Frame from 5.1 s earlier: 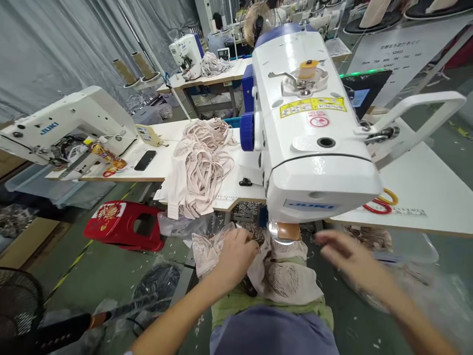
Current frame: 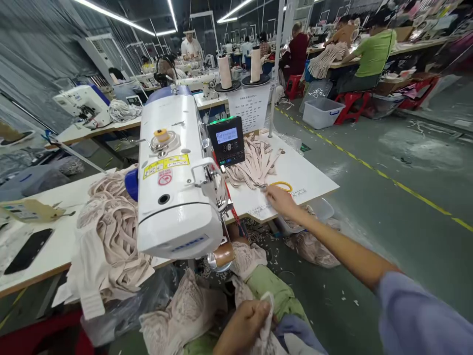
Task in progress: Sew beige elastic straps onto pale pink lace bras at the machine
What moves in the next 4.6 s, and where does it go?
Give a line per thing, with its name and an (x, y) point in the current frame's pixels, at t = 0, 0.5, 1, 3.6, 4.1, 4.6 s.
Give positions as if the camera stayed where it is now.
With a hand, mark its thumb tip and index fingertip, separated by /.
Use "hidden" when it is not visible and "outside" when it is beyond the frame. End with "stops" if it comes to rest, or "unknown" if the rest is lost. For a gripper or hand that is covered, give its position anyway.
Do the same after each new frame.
pale pink lace bra: (255, 311) (248, 306) (240, 300) (237, 303) (238, 302) (237, 282)
beige elastic strap: (257, 181) (257, 197) (249, 270) hidden hidden hidden
right hand: (262, 198)/(257, 195) (253, 218)/(246, 225) (247, 274)/(249, 284) unknown

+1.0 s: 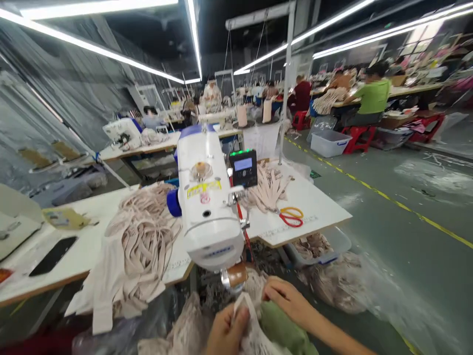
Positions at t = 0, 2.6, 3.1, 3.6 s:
pale pink lace bra: (253, 320) (250, 322) (252, 323) (250, 301)
left hand: (252, 302)/(254, 323) (236, 278)/(243, 295) (234, 285)/(238, 274) (231, 283)/(236, 284)

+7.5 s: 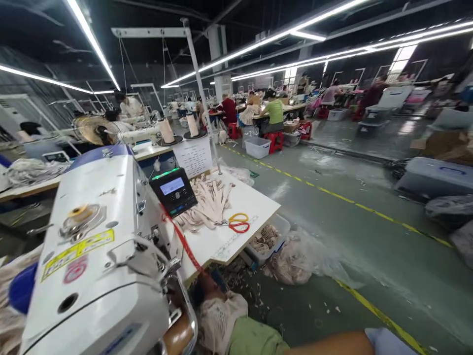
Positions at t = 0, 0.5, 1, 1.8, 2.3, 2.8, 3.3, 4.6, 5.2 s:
pale pink lace bra: (220, 320) (222, 330) outside outside outside outside outside outside outside
beige elastic strap: hidden hidden hidden hidden hidden (204, 340) outside outside outside
right hand: outside (246, 352)/(250, 349) outside (192, 354)/(199, 351) outside (209, 343)/(211, 347) outside outside outside

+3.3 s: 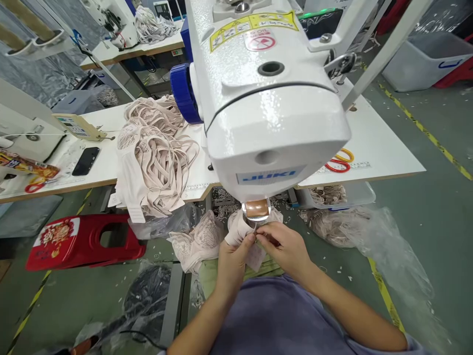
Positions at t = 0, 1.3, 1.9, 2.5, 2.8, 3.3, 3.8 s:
pale pink lace bra: (245, 235) (249, 230) (252, 230) (256, 229) (256, 233) (250, 233) (256, 241)
beige elastic strap: (259, 232) (275, 241) (281, 239) (279, 236) (279, 235) (286, 227) (283, 226)
left hand: (255, 233)/(256, 223) (261, 241)/(263, 241) (264, 242)/(263, 251) (268, 239)/(267, 247) (271, 236)/(266, 239) (249, 235)/(250, 226) (234, 282)/(239, 219)
right hand: (258, 233)/(256, 235) (267, 243)/(268, 247) (278, 238)/(282, 238) (273, 240)/(272, 244) (270, 239)/(273, 245) (275, 236)/(271, 236) (280, 234)/(280, 238)

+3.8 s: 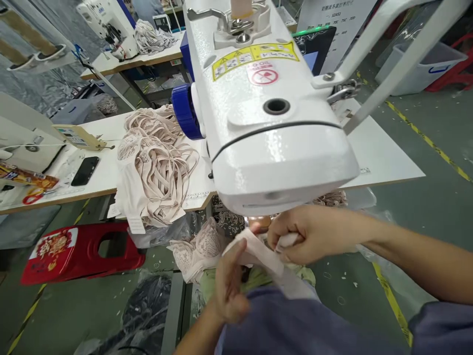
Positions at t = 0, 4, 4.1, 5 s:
pale pink lace bra: (260, 256) (250, 234) (248, 229) (283, 241)
left hand: (239, 303)/(242, 234) (260, 237)/(250, 214) (261, 237)/(241, 211) (276, 274)/(277, 267)

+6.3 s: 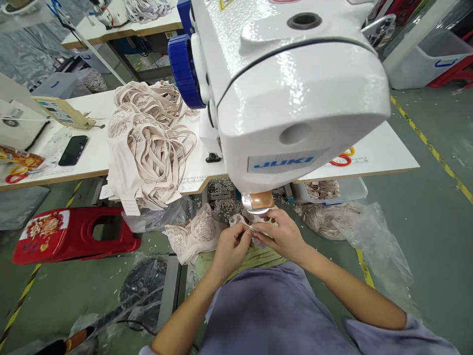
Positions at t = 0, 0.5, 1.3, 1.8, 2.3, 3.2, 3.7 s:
pale pink lace bra: (245, 228) (250, 227) (250, 226) (240, 226) (237, 228) (234, 222) (237, 226)
red and yellow handled scissors: (341, 158) (341, 158) (334, 166) (279, 245) (281, 244) (262, 242) (309, 183)
left hand: (251, 231)/(251, 244) (255, 231)/(254, 245) (246, 221)/(244, 232) (243, 221)/(243, 234) (233, 224)/(232, 235) (233, 220)/(232, 235) (237, 223)/(238, 234)
right hand: (256, 230)/(253, 228) (260, 231)/(258, 229) (332, 162)/(334, 160) (288, 252)/(278, 240) (289, 249)/(280, 238) (271, 245)/(263, 236) (300, 189)/(298, 179)

